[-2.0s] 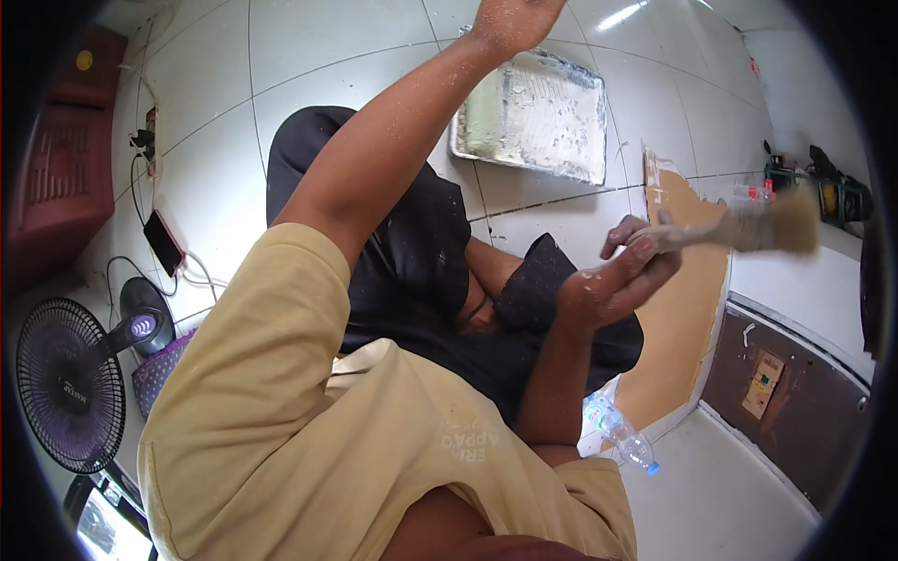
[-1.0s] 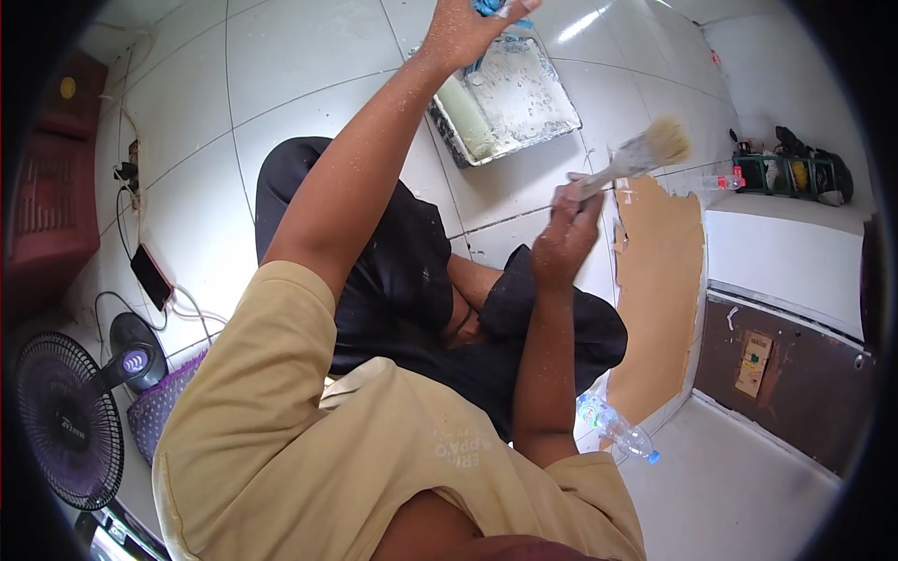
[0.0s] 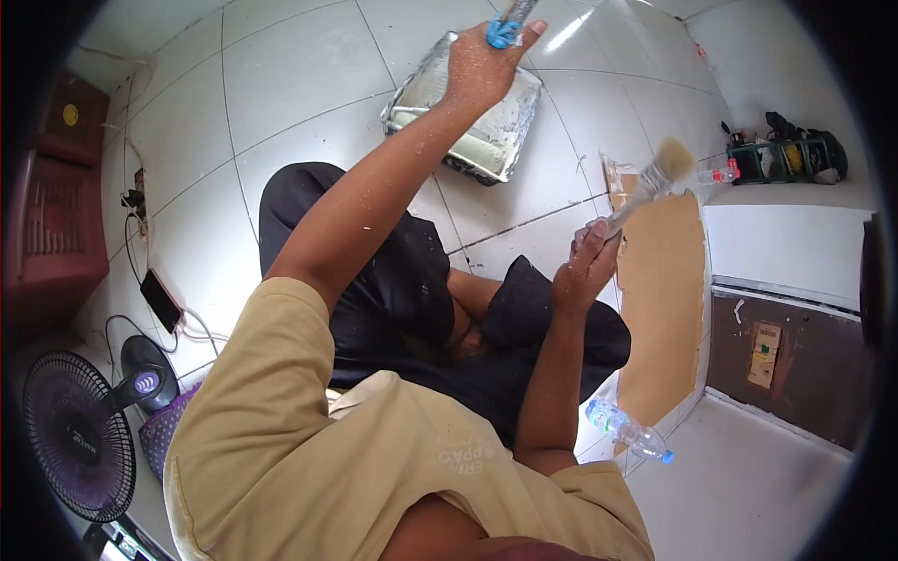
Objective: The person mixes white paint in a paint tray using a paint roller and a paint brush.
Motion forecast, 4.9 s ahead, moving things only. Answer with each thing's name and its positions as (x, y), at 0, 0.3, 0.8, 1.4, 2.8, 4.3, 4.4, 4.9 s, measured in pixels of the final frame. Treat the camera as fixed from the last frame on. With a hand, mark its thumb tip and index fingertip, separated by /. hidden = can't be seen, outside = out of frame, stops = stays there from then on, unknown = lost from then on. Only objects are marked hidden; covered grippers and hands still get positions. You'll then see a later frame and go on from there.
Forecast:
paint brush with pale bristles: (644, 191) (558, 165) (566, 191) (517, 202) (553, 194) (533, 158) (555, 152) (591, 223)
paint roller on long pole with blue ties: (504, 32) (508, 40) (508, 51) (510, 52) (503, 49) (520, 72) (519, 72) (510, 59)
paint-splattered rectangular tray: (470, 119) (453, 117) stops
left hand: (546, 35)/(510, 62) (538, 47)/(506, 70) (530, 48)/(509, 63) (536, 55)/(512, 68) (532, 51)/(512, 66) (534, 87)/(522, 83) (530, 85)/(518, 82) (525, 66)/(507, 72)
right hand: (589, 223)/(577, 225) (553, 210)/(549, 212) (524, 231)/(526, 237) (512, 235)/(522, 244) (530, 242)/(534, 238) (539, 165)/(558, 173) (560, 159)/(571, 168) (564, 202)/(556, 216)

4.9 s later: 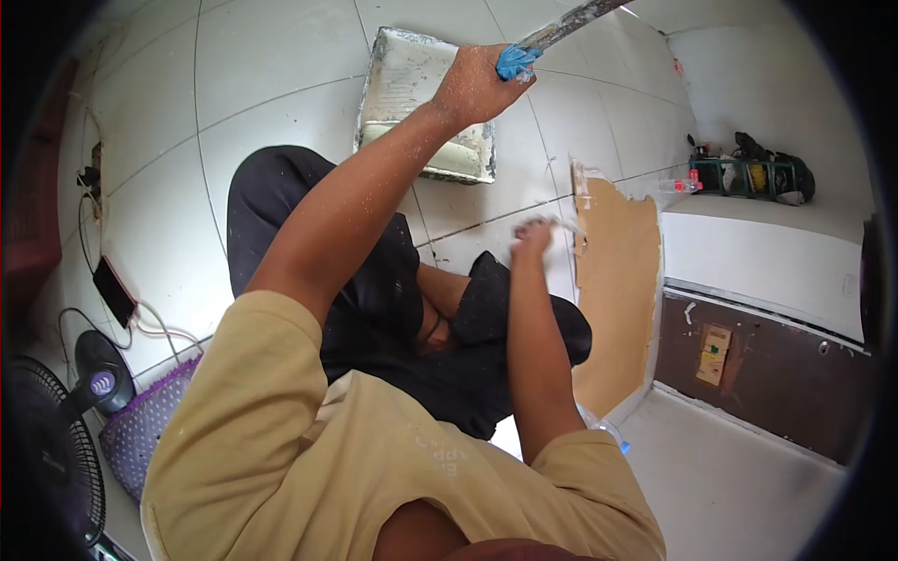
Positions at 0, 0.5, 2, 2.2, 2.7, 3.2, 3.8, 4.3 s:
paint brush with pale bristles: (558, 224) (518, 201) (486, 140) (490, 119) (486, 143) (516, 196) (540, 159) (526, 151)
paint roller on long pole with blue ties: (516, 62) (505, 48) (507, 42) (505, 42) (512, 58) (518, 52) (483, 44) (477, 20)
paint-splattered rectangular tray: (425, 102) (425, 102) (425, 102) (425, 102) (425, 102) (459, 146) (475, 141) (485, 149)
left hand: (532, 72)/(511, 75) (522, 63)/(503, 64) (516, 57)/(499, 58) (515, 58)/(499, 59) (521, 79)/(504, 75) (544, 82)/(510, 92) (519, 64)/(511, 66) (519, 38)/(502, 54)
right hand: (534, 202)/(525, 216) (521, 200)/(511, 206) (490, 140)/(499, 133) (484, 131)/(496, 130) (488, 143)/(500, 148) (536, 205)/(533, 203) (537, 165)/(538, 159) (527, 156)/(529, 152)

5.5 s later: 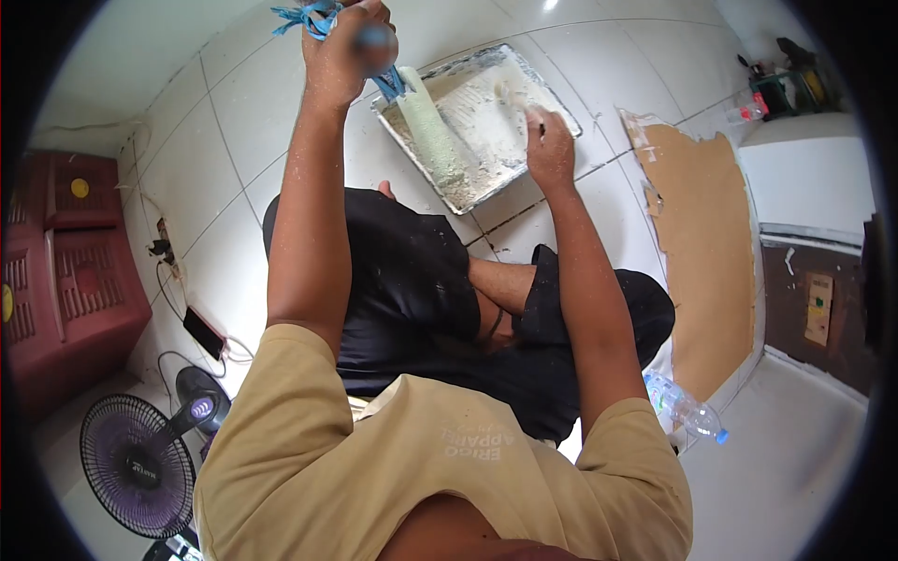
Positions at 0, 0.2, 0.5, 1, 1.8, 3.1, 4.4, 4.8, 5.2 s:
paint brush with pale bristles: (522, 109) (498, 146) (586, 138) (630, 108) (646, 155) (577, 147) (571, 125) (629, 103) (640, 100)
paint roller on long pole with blue ties: (330, 20) (344, 28) (435, 35) (399, 39) (435, 40) (433, 34) (413, 31) (407, 32) (406, 34)
left hand: (361, 4)/(368, 29) (395, 13)/(399, 31) (471, 35)/(464, 43) (439, 39)/(438, 54) (470, 37)/(469, 38) (477, 39)/(472, 50) (453, 34)/(447, 51) (447, 32)/(444, 47) (445, 32)/(448, 41)
right hand: (524, 119)/(523, 113) (535, 144)/(531, 142) (595, 152)/(598, 143) (619, 136)/(616, 134) (611, 175)/(613, 177) (585, 163)/(589, 176) (587, 133)/(581, 150) (612, 130)/(602, 149) (617, 129)/(611, 147)

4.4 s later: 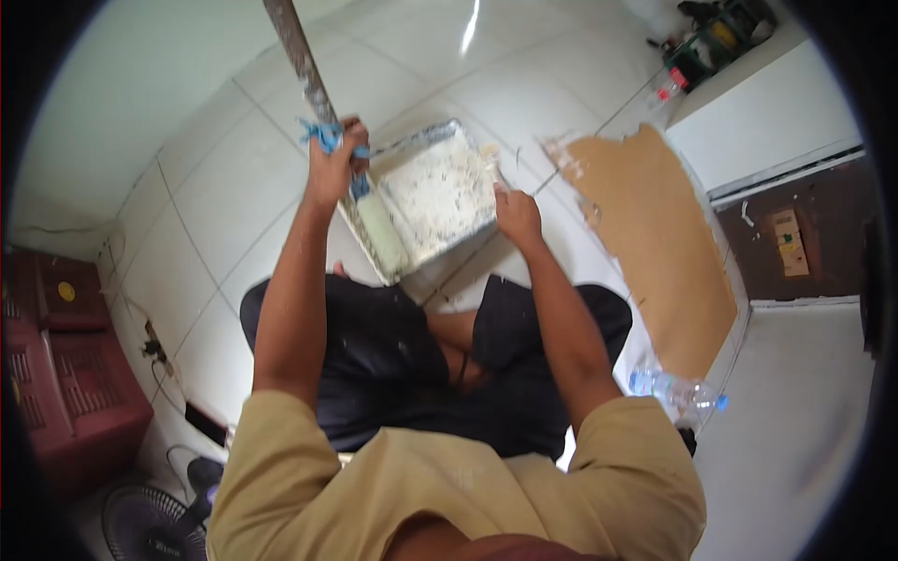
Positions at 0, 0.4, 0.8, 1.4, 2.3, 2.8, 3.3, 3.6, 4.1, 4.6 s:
paint brush with pale bristles: (494, 171) (539, 135) (549, 128) (563, 181) (539, 194) (545, 196) (545, 196) (545, 196) (545, 196) hidden
paint roller on long pole with blue ties: (330, 135) (325, 138) (325, 139) (327, 130) (267, 135) (302, 128) (301, 126) (271, 124) (231, 104) (233, 110)
paint-splattered rectangular tray: (422, 198) (422, 198) (422, 198) (422, 198) (390, 197) (394, 208) (394, 208) (369, 207) (334, 171) (333, 161)
left hand: (361, 130)/(361, 145) (356, 130)/(357, 143) (355, 129)/(360, 135) (359, 125)/(367, 125) (297, 118)/(299, 140) (324, 111)/(325, 132) (321, 112)/(328, 128) (296, 117)/(301, 126) (252, 98)/(256, 111) (243, 95)/(242, 103)
right hand: (504, 177)/(505, 193) (523, 169)/(521, 187) (527, 166)/(529, 182) (553, 189)/(557, 200) (503, 221)/(507, 216) (486, 356)/(487, 367) (528, 353)/(532, 358) (535, 247)/(534, 239) (496, 186)/(528, 165) (483, 104)/(511, 97)

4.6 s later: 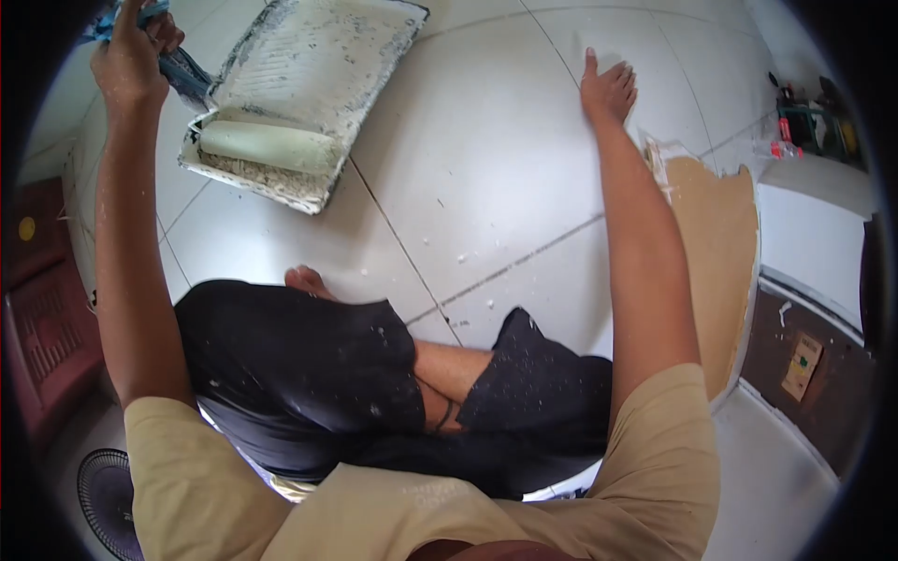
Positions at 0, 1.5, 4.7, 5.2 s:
paint roller on long pole with blue ties: (133, 20) (181, 70) hidden hidden
paint-splattered rectangular tray: (306, 95) (224, 174) stops
right hand: (588, 53)/(627, 61) (523, 72)/(537, 36) unknown

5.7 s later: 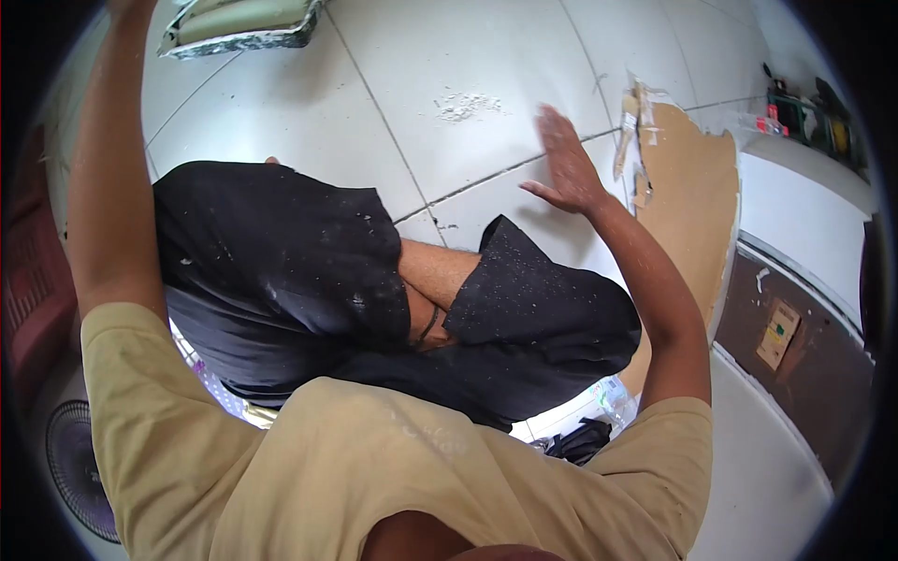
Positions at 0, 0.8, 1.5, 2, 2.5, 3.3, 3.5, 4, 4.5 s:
paint-splattered rectangular tray: (246, 21) (246, 21) (302, 38) (334, 46) (355, 59) (347, 63) (359, 55) (356, 54) (325, 54)

